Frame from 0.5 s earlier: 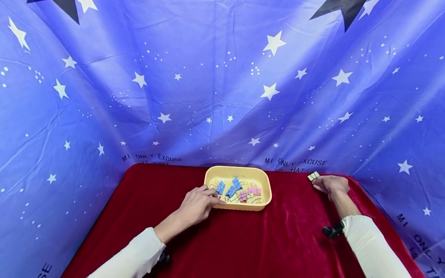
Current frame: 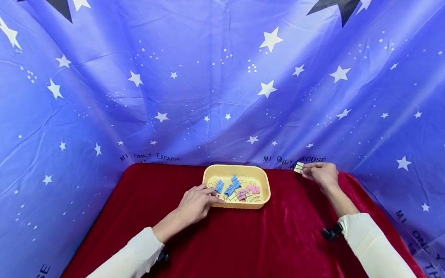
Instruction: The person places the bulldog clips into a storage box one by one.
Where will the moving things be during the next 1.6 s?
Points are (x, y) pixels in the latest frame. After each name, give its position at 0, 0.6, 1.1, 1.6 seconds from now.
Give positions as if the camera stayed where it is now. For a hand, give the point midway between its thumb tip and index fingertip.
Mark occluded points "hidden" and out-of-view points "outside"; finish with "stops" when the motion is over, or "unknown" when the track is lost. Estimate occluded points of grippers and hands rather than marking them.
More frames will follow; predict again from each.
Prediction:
pale yellow bulldog clip: (299, 168) (272, 161) (251, 170) (240, 174)
right hand: (309, 169) (283, 161) (262, 168) (248, 171)

